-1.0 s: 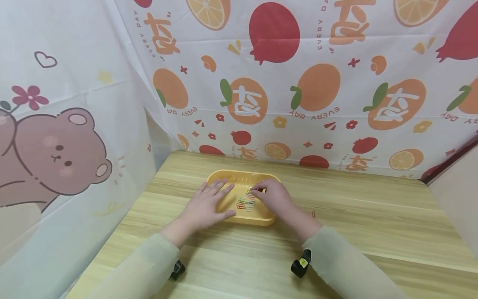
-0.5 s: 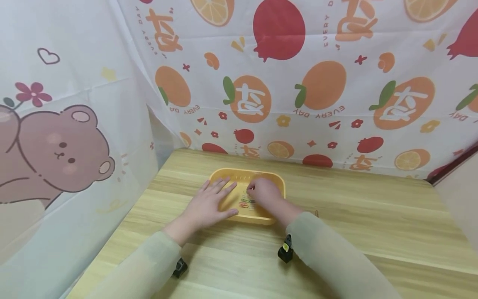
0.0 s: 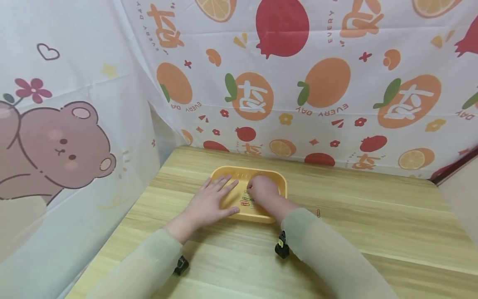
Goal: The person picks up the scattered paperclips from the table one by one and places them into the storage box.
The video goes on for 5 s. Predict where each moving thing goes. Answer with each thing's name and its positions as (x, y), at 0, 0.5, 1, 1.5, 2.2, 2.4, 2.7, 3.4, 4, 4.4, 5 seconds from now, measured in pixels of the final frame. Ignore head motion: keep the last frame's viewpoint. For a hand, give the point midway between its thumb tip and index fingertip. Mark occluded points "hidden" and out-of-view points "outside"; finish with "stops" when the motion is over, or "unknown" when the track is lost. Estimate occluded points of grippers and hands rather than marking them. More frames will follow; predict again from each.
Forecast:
right hand: (235, 191) (234, 190) (233, 187) (235, 185) (262, 187) (279, 192) (307, 204) (309, 212) stops

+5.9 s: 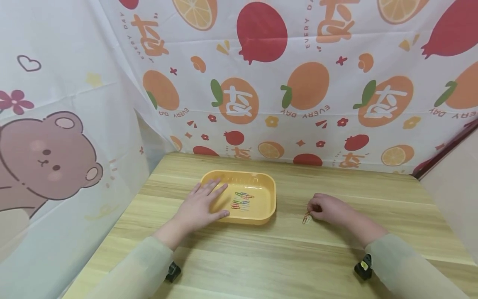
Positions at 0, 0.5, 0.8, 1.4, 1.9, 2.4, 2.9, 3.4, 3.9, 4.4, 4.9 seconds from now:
orange paperclip: (308, 213) (308, 212) (309, 212) (310, 214) (310, 215) (310, 214) (309, 210) (308, 206) (298, 199) (282, 192) (260, 190)
right hand: (299, 215) (302, 215) (303, 216) (298, 217) (299, 218) (300, 216) (300, 212) (298, 209) (286, 202) (270, 194) (249, 192)

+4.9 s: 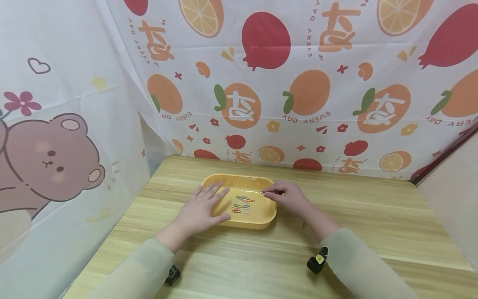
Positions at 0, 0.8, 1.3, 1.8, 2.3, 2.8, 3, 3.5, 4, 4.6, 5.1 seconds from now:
orange paperclip: (262, 193) (246, 197) (249, 202) (251, 205) stops
right hand: (251, 195) (235, 200) (236, 207) (241, 209) (237, 205) (239, 196) (243, 193) (265, 192) (289, 207) (298, 222) (297, 225)

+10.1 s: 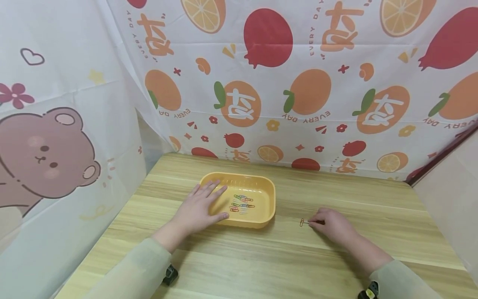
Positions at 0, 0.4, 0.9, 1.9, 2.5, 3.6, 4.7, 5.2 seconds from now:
white paperclip: (306, 222) (306, 221) (306, 219) (290, 200) (260, 192) (247, 204) (248, 207) (249, 209)
right hand: (297, 225) (298, 224) (296, 222) (277, 201) (248, 194) (236, 209) (240, 209) (237, 205)

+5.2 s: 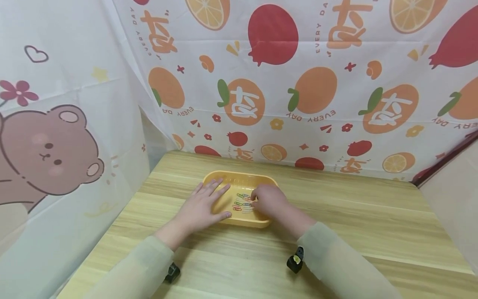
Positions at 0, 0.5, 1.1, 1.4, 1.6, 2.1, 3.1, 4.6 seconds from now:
right hand: (240, 204) (242, 196) (267, 195) (280, 204) (286, 211) (294, 221) (293, 223) (291, 223)

